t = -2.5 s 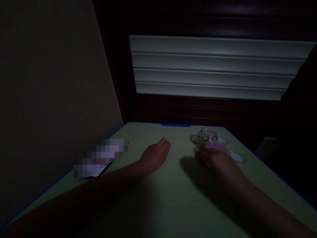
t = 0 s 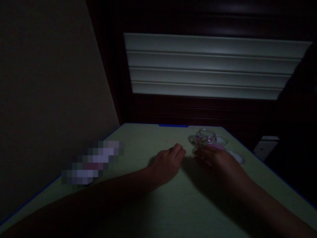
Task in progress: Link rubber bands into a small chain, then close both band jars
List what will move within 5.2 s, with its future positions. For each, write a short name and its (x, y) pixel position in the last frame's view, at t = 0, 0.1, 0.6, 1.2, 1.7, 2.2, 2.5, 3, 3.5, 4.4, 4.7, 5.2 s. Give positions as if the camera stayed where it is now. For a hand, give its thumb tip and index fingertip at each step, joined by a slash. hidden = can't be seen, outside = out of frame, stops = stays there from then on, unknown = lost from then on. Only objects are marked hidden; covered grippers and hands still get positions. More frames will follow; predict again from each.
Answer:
small rubber band chain: (190, 154) (190, 154) (191, 156) (194, 152) (201, 152) (203, 151) (202, 151) hidden hidden hidden hidden hidden
left hand: (180, 157)/(183, 155) (180, 158)/(183, 156) (181, 159)/(184, 158) (181, 159)/(184, 158) (180, 159)/(184, 157) (180, 159)/(184, 158) (180, 159)/(184, 158) (179, 157)/(182, 158) (159, 141)/(161, 143) (160, 142)/(162, 144) (159, 142)/(161, 143) (158, 142)/(161, 142)
right hand: (200, 158)/(195, 158) (199, 158)/(195, 159) (201, 160)/(202, 167) (205, 157)/(203, 160) (227, 154)/(222, 156) (232, 154)/(226, 158) (231, 154)/(224, 156) (199, 168)/(196, 174) (199, 166)/(197, 173) stops

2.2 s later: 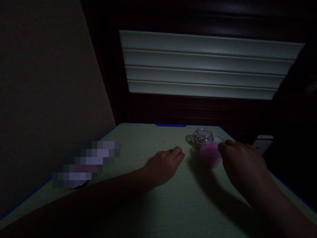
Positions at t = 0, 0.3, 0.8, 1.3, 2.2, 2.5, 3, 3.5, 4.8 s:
small rubber band chain: (200, 151) (199, 151) hidden hidden hidden hidden hidden hidden (188, 154)
left hand: (178, 159)/(181, 158) (177, 160)/(181, 158) (177, 158)/(179, 158) (156, 141)/(158, 143) (157, 142)/(159, 144) (157, 142)/(159, 143) (155, 142)/(158, 142) (155, 142)/(160, 141) (177, 159)/(181, 159)
right hand: (229, 154)/(223, 157) (228, 153)/(221, 155) (196, 168)/(194, 174) (196, 166)/(194, 173) (194, 168)/(194, 175) (195, 168)/(194, 175) (195, 165)/(195, 173) (196, 160)/(197, 167) (199, 158)/(197, 165)

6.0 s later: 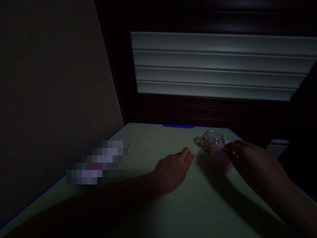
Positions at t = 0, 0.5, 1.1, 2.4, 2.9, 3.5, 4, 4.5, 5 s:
small rubber band chain: hidden hidden hidden hidden (199, 156) (197, 158) (199, 158) (200, 158) (208, 152)
left hand: (183, 163)/(189, 162) (183, 163)/(189, 162) (168, 143)/(170, 144) (167, 140)/(168, 141) (189, 160)/(190, 160) (189, 161)/(190, 161) (189, 164)/(191, 163) (190, 165)/(192, 164) (188, 164)/(191, 163)
right hand: (231, 152)/(228, 155) (221, 156)/(214, 154) (211, 166)/(210, 173) (211, 161)/(208, 164) (213, 159)/(211, 164) (208, 162)/(200, 157) (207, 160)/(207, 167) (210, 164)/(207, 167) (232, 151)/(230, 154)

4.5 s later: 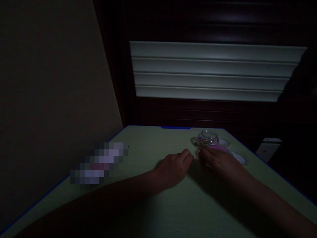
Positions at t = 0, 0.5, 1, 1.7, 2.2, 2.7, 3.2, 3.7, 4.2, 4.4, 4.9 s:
small rubber band chain: (196, 155) (203, 150) (203, 152) hidden hidden hidden hidden hidden hidden (200, 147) (196, 151)
left hand: (188, 163)/(189, 162) (185, 162)/(188, 161) (185, 163)/(189, 161) (184, 158)/(185, 159) (171, 143)/(172, 145) (172, 143)/(172, 146) (172, 143)/(172, 146) (172, 142)/(173, 143) (180, 146)/(181, 146) (186, 152)/(187, 151) (186, 156)/(190, 153)
right hand: (206, 161)/(203, 164) (224, 148)/(223, 151) (227, 153)/(223, 155) (203, 165)/(201, 170) (201, 167)/(199, 172) (201, 167)/(199, 172) (200, 168)/(200, 174) (202, 162)/(203, 167) (205, 152)/(204, 155) (208, 150)/(204, 147) (204, 155)/(198, 150)

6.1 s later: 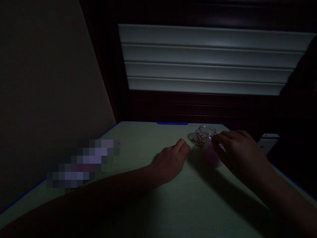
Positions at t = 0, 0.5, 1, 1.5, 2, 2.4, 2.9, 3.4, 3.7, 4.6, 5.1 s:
left hand: (184, 154)/(187, 153) (184, 153)/(187, 152) (177, 140)/(179, 142) (172, 141)/(170, 143) (173, 143)/(170, 145) (171, 142)/(171, 145) (172, 139)/(172, 140) (180, 142)/(181, 145) (186, 148)/(187, 150) (191, 154)/(191, 155) (188, 152)/(189, 154)
right hand: (216, 144)/(214, 147) (225, 146)/(222, 150) (223, 146)/(220, 149) (221, 147)/(217, 149) (218, 148)/(214, 151) (216, 147)/(213, 150) (213, 148)/(212, 149) (216, 145)/(214, 147) (210, 148)/(206, 149) (210, 151)/(209, 155) (225, 141)/(221, 145)

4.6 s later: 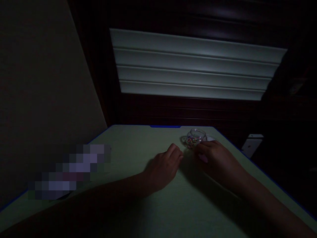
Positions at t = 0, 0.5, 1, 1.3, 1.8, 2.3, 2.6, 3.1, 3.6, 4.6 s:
glass jar of multicolored bands: (196, 138) (196, 138) (196, 138) (196, 138) (198, 137) (195, 137) (184, 134) (147, 164) (143, 166) (144, 160)
left hand: (181, 158)/(181, 159) (179, 156)/(180, 158) (179, 156)/(180, 159) (178, 156)/(180, 159) (179, 158)/(180, 161) (176, 154)/(177, 156) (158, 143)/(160, 144) (144, 185)/(141, 151) (144, 185)/(143, 156) (142, 172)/(139, 151)
right hand: (199, 154)/(197, 159) (213, 145)/(209, 149) (215, 142)/(208, 141) (205, 134)/(206, 129) (189, 139)/(193, 130) (189, 136)/(191, 130) (180, 136)/(182, 123) (147, 171)/(147, 135) (149, 172)/(153, 133) (197, 164)/(201, 143)

